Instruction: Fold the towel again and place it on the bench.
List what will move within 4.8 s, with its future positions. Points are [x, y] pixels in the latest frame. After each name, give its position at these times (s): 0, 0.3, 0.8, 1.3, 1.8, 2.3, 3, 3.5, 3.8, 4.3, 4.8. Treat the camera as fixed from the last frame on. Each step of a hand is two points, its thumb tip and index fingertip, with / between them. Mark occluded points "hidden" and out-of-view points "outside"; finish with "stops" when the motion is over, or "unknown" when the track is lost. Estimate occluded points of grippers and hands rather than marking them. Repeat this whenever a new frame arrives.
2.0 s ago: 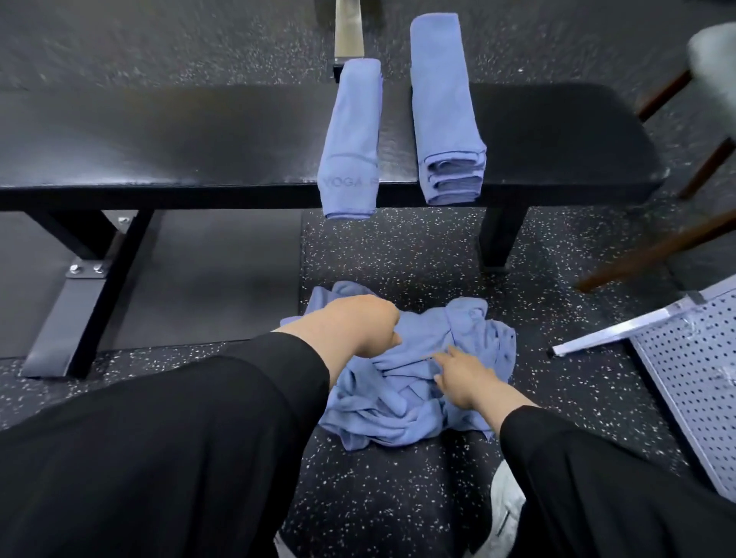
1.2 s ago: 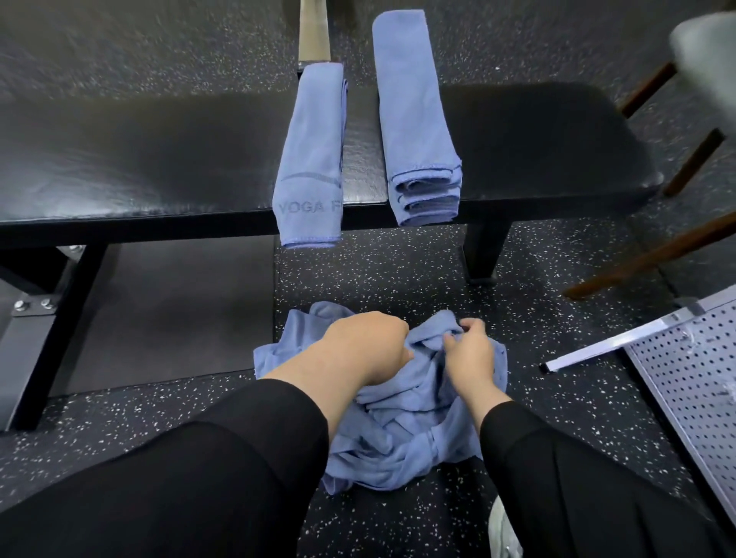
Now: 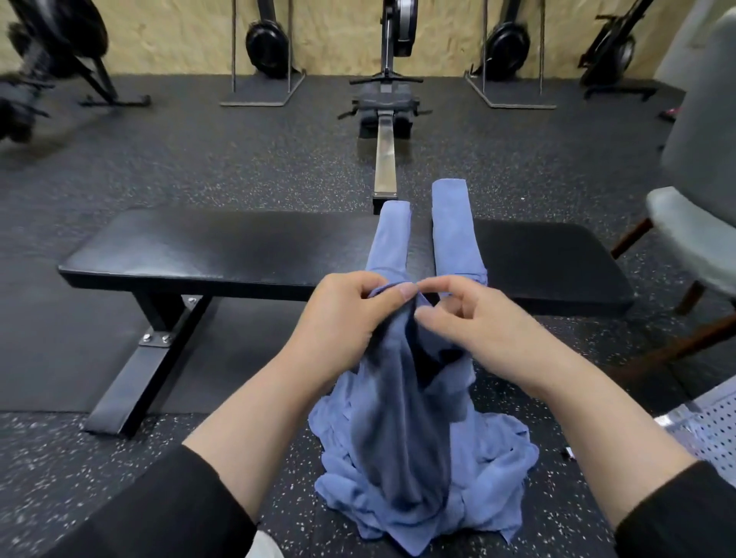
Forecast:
blue microfiber towel: [405, 397] [392, 384] [426, 357] [401, 365] [450, 353] [428, 348] [458, 350] [434, 361] [422, 381] [451, 340] [408, 365]
left hand: [411, 283]/[376, 313] [417, 269]/[385, 306] [402, 301]/[397, 330] [428, 289]/[408, 307] [418, 344]/[407, 363] [415, 289]/[411, 317] [412, 333]/[398, 349] [400, 292]/[401, 313] [439, 313]/[431, 328] [380, 300]/[353, 321] [380, 270]/[367, 298]
right hand: [415, 309]/[411, 296] [399, 303]/[416, 324] [462, 282]/[492, 309] [430, 301]/[418, 298] [498, 254]/[484, 268] [468, 291]/[468, 288] [486, 273]/[481, 281] [462, 296]/[459, 271] [427, 325]/[418, 321] [470, 290]/[464, 291] [481, 305]/[486, 318]

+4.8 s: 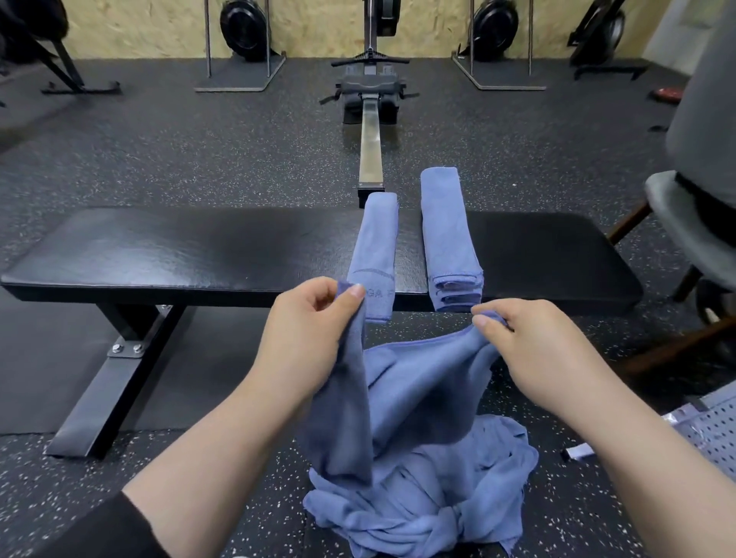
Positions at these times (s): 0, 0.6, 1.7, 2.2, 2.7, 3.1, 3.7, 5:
blue microfiber towel: [397, 391] [419, 383] [428, 431] [446, 390] [432, 372] [417, 358] [424, 386] [445, 413]
left hand: [361, 282]/[347, 314] [416, 314]/[408, 346] [425, 357]/[428, 382] [437, 342]/[415, 371] [308, 344]/[317, 348] [262, 315]/[280, 327] [272, 316]/[286, 323] [374, 416]/[344, 412]
right hand: [480, 317]/[486, 330] [435, 314]/[445, 354] [463, 322]/[453, 335] [456, 321]/[444, 326] [521, 289]/[505, 293] [557, 300]/[539, 312] [567, 321]/[551, 331] [509, 280]/[505, 305]

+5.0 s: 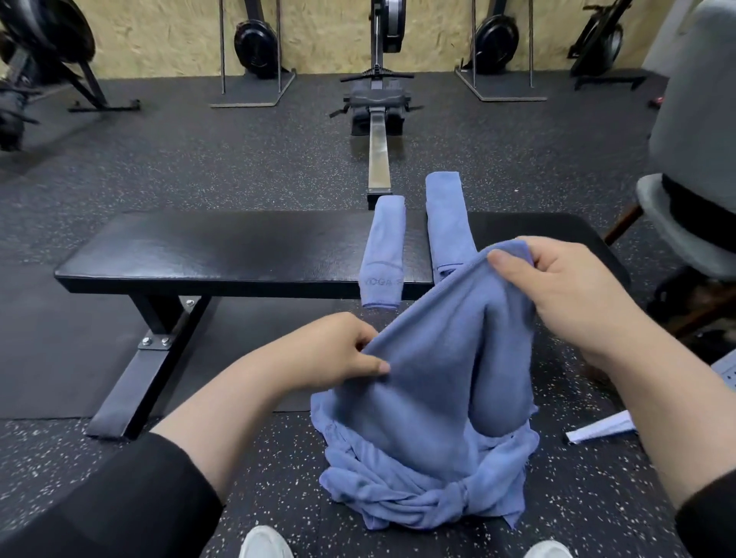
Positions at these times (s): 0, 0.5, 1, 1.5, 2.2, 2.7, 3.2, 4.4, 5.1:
blue microfiber towel: [446, 362] [416, 321] [426, 343] [422, 338] [438, 363] [413, 358] [408, 328] [427, 345] [417, 324]
left hand: [389, 370]/[363, 370] [307, 295]/[302, 301] [333, 278]/[329, 298] [434, 284]/[432, 295] [419, 326]/[425, 298] [388, 325]/[360, 329] [375, 291]/[368, 269] [429, 279]/[416, 293] [422, 275]/[419, 268]
right hand: [494, 249]/[495, 275] [552, 270]/[539, 288] [531, 278]/[512, 293] [436, 290]/[409, 291] [453, 309]/[439, 319] [467, 317]/[479, 337] [470, 285]/[463, 300] [442, 276]/[434, 291] [437, 268]/[426, 261]

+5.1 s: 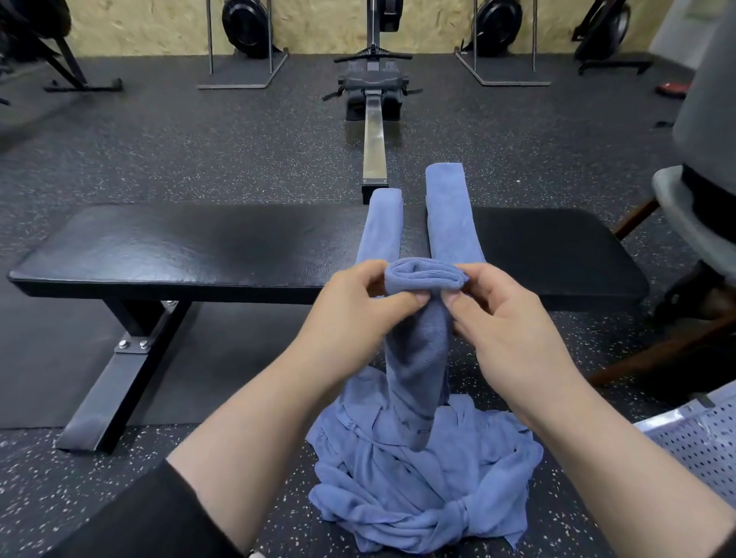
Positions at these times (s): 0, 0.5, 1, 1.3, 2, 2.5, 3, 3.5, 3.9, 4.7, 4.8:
blue microfiber towel: [419, 351] [399, 323] [388, 328] [366, 295] [376, 249] [380, 252] [381, 240] stops
left hand: [425, 295]/[421, 285] [375, 225]/[368, 221] [358, 235]/[365, 235] [344, 192]/[346, 199] [380, 175]/[378, 180] [374, 238]/[374, 221] [389, 302]/[378, 309] [389, 441]/[380, 439] [421, 422]/[413, 421] [405, 391]/[399, 394] [400, 376]/[397, 383]
right hand: [444, 286]/[430, 277] [395, 324]/[393, 317] [406, 309]/[400, 334] [380, 316]/[388, 345] [395, 297]/[399, 279] [378, 293]/[387, 270] [429, 334]/[422, 335] [460, 468]/[458, 446] [459, 449]/[457, 421] [442, 385]/[437, 386] [445, 371]/[439, 376]

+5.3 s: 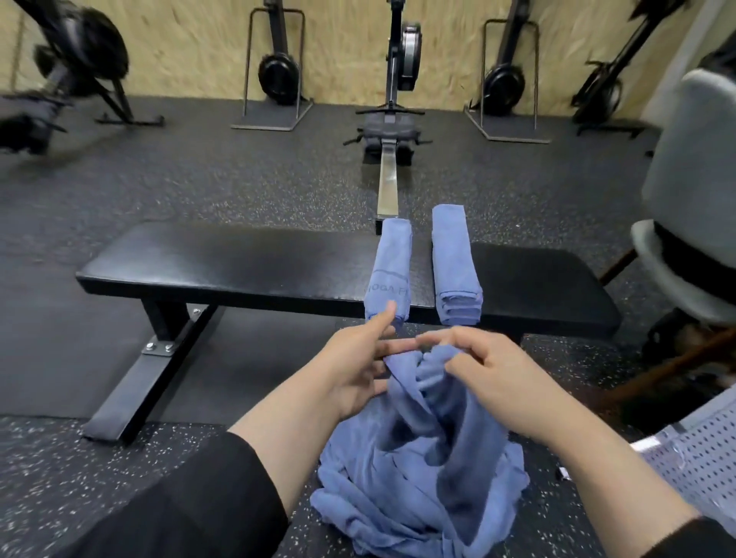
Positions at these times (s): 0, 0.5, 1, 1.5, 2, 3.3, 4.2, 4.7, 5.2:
blue microfiber towel: [446, 426] [399, 388] [409, 364] [399, 359] [406, 347] [428, 363] [416, 386] [449, 350] [434, 392]
left hand: [402, 308]/[407, 335] [390, 320]/[417, 277] [391, 303]/[420, 262] [390, 305]/[422, 268] [377, 299]/[414, 271] [424, 313]/[414, 326] [433, 310]/[422, 332] [404, 344]/[377, 358] [430, 327]/[415, 338]
right hand: [447, 363]/[427, 368] [438, 323]/[440, 290] [424, 332]/[411, 337] [421, 333]/[417, 309] [444, 316]/[444, 314] [468, 292]/[460, 308] [421, 332]/[409, 312] [491, 274]/[485, 280] [422, 339]/[410, 317]

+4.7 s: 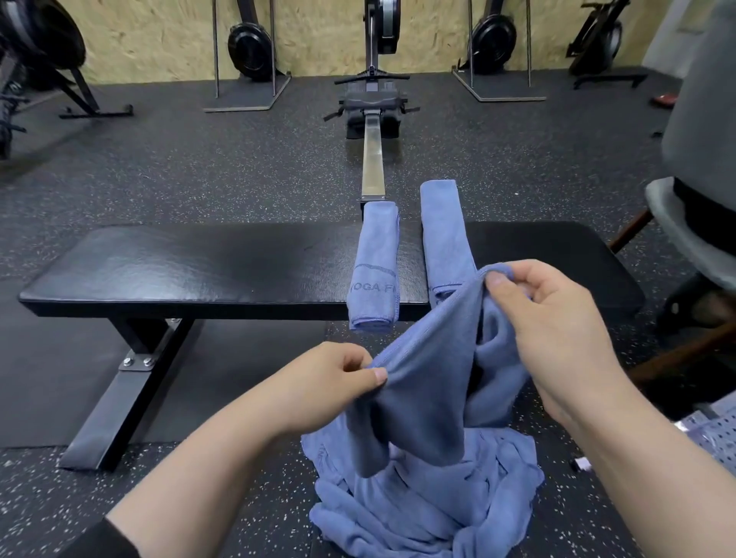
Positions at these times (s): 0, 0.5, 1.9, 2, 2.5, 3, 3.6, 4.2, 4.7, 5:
blue microfiber towel: [443, 374] [426, 432] [440, 405] [435, 376] [394, 413] [400, 417] [409, 420] [439, 433] [438, 429] [438, 381]
left hand: [387, 367]/[355, 386] [416, 348]/[398, 364] [371, 353]/[346, 372] [358, 333]/[343, 354] [363, 303]/[362, 329] [407, 335]/[418, 342] [399, 336]/[405, 363] [411, 403]/[417, 407] [372, 394]/[373, 389] [286, 380]/[311, 383]
right hand: [490, 274]/[483, 282] [407, 363]/[392, 334] [436, 328]/[428, 330] [441, 318]/[437, 319] [434, 326]/[425, 326] [415, 324]/[398, 341] [438, 332]/[421, 339] [457, 331]/[443, 345] [488, 303]/[473, 308] [579, 293]/[559, 298]

